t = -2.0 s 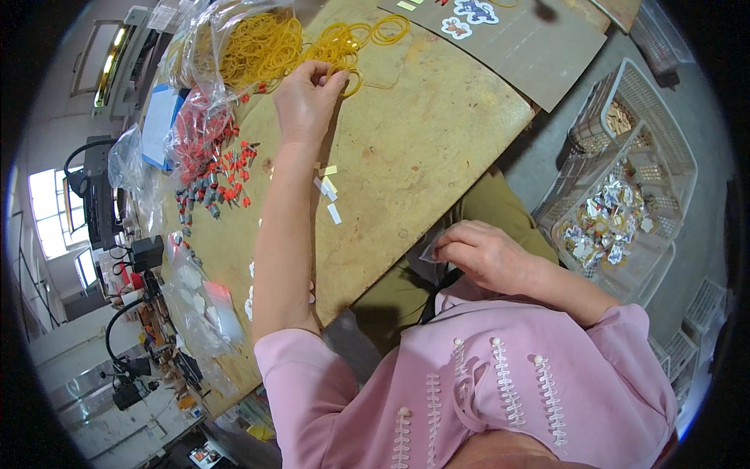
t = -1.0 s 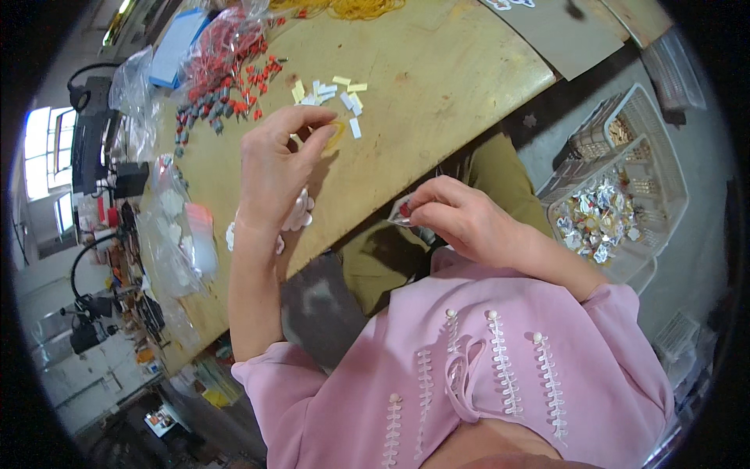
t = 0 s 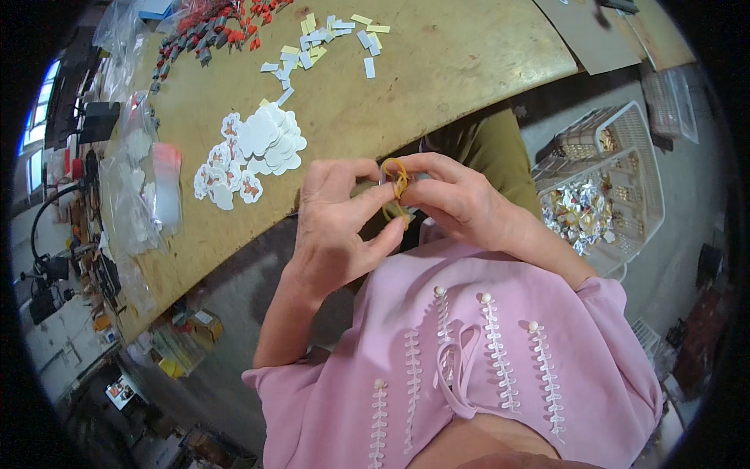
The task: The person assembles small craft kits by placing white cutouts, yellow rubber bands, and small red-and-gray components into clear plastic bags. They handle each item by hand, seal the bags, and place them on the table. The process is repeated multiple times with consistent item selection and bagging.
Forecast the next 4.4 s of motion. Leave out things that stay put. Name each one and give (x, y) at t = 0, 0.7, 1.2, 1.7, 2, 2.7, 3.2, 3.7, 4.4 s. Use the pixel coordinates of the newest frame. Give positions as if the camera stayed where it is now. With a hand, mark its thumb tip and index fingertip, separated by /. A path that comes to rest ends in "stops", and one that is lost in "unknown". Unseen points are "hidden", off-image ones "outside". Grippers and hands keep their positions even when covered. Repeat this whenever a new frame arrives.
yellow rubber bands: (396, 188) (385, 208) (391, 202) (397, 201) (395, 204) (392, 210) (390, 215) (397, 205) hidden
small clear zip bag: (410, 188) (394, 202) (407, 193) (403, 197) (392, 205) (392, 212) (395, 208) stops
left hand: (392, 210)/(391, 187) (380, 205)/(378, 219) (380, 216)/(384, 192) (376, 198)/(381, 189) (396, 239)/(393, 222) (390, 230)/(385, 203) (371, 207)/(373, 203) (373, 201)/(371, 195) (401, 191)/(391, 188)
right hand: (414, 207)/(399, 195) (411, 217)/(402, 207) (416, 207)/(402, 200) (410, 219)/(397, 207) (411, 220)/(399, 213) (413, 222)/(399, 213) (410, 196)/(405, 184) (412, 183)/(408, 183) (412, 180)/(409, 175)

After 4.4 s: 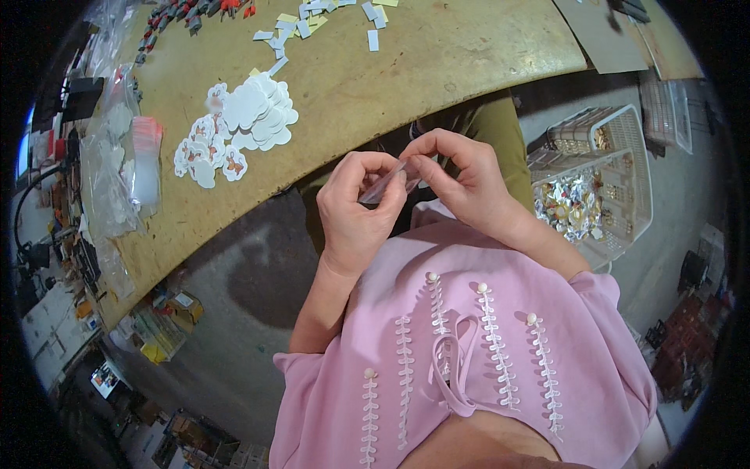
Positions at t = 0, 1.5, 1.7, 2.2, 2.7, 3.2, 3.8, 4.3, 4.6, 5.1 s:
small clear zip bag: hidden (148, 164) (147, 168) (362, 188) (375, 185) (393, 175) (392, 200) (397, 201) (387, 196) (382, 185)
white cutout with purple figure: hidden hidden hidden hidden hidden hidden hidden (249, 109) (254, 111) (337, 174)
left hand: (396, 172)/(387, 169) (160, 172)/(158, 179) (159, 176)/(158, 182) (333, 190)/(347, 185) (330, 191)/(354, 164) (373, 187)/(371, 186) (386, 226)/(378, 224) (258, 125)/(245, 111) (243, 122)/(241, 114) (299, 191)/(282, 184)
right hand: (410, 162)/(407, 156) (563, 181)/(565, 183) (535, 132)/(533, 131) (373, 162)/(369, 185) (394, 187)/(404, 199) (393, 192)/(410, 201) (415, 215)/(401, 202) (426, 211)/(404, 200) (420, 207)/(397, 196) (406, 196)/(390, 182)

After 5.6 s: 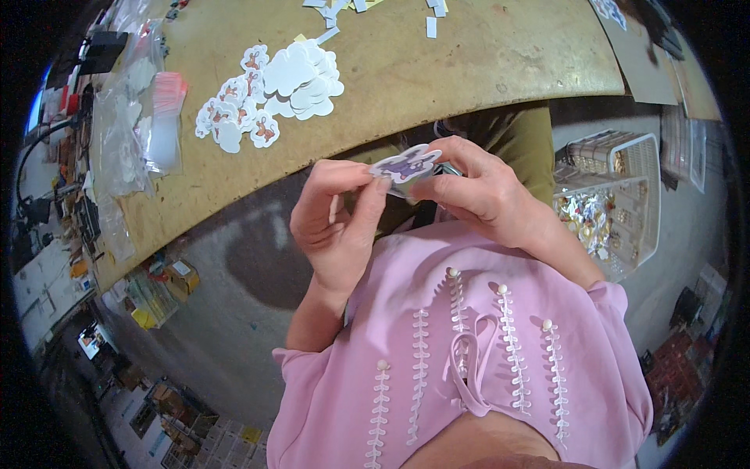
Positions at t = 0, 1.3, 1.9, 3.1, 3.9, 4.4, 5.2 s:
small clear zip bag: (420, 188) (410, 190) (411, 191) (413, 191) (418, 179) (429, 171) (443, 148)
small white cutout with orange figure: hidden (226, 127) (218, 140) (409, 196) hidden hidden hidden
small white rectangular strip: (327, 35) (327, 35) (327, 35) (327, 35) (327, 35) (393, 48) (373, 49)
small white rectangular strip: (431, 27) (431, 27) (431, 27) (431, 27) (431, 27) (431, 27) (395, 53)
left hand: (383, 183)/(369, 179) (233, 140)/(227, 134) (222, 146)/(213, 133) (397, 199)/(401, 190) (315, 63)/(311, 50) (396, 41)/(392, 27) (381, 56)/(375, 47)
right hand: (444, 195)/(420, 185) (443, 203)/(427, 192) (442, 205)/(432, 194) (432, 221)/(428, 203) (446, 205)/(435, 185) (447, 197)/(444, 183) (461, 184)/(460, 167)

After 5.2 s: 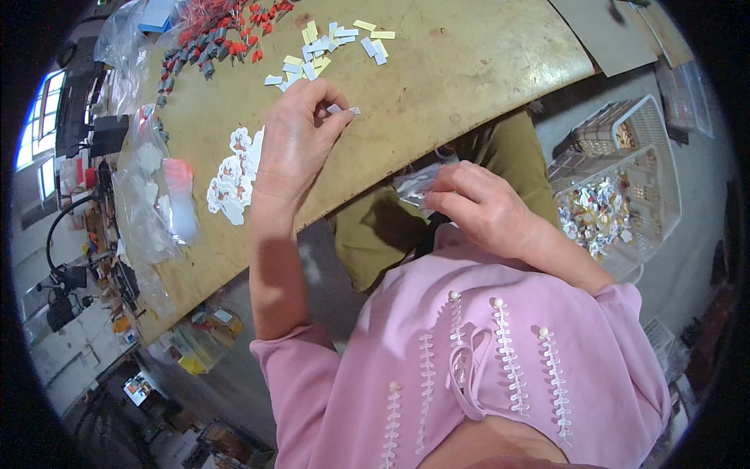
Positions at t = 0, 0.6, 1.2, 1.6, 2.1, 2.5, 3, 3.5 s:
small clear zip bag: (418, 188) (422, 183) (419, 195) (423, 192) (425, 184) (429, 173) (436, 191) (425, 191)
small gray component: hidden hidden hidden (214, 67) (256, 58) (351, 126) (395, 192) hidden
small red component: hidden hidden hidden hidden hidden (369, 127) (412, 186) (416, 186)
left hand: (345, 113)/(337, 106) (407, 204)/(407, 190) (364, 167)/(360, 151) (219, 69)/(208, 62) (261, 55)/(256, 48) (379, 134)/(374, 113) (410, 198)/(405, 171) (381, 197)/(385, 173)
right hand: (443, 217)/(437, 202) (434, 221)/(427, 202) (441, 218)/(435, 201) (455, 215)/(443, 198) (449, 214)/(445, 198) (450, 202)/(444, 185) (434, 220)/(427, 203) (441, 218)/(431, 205)

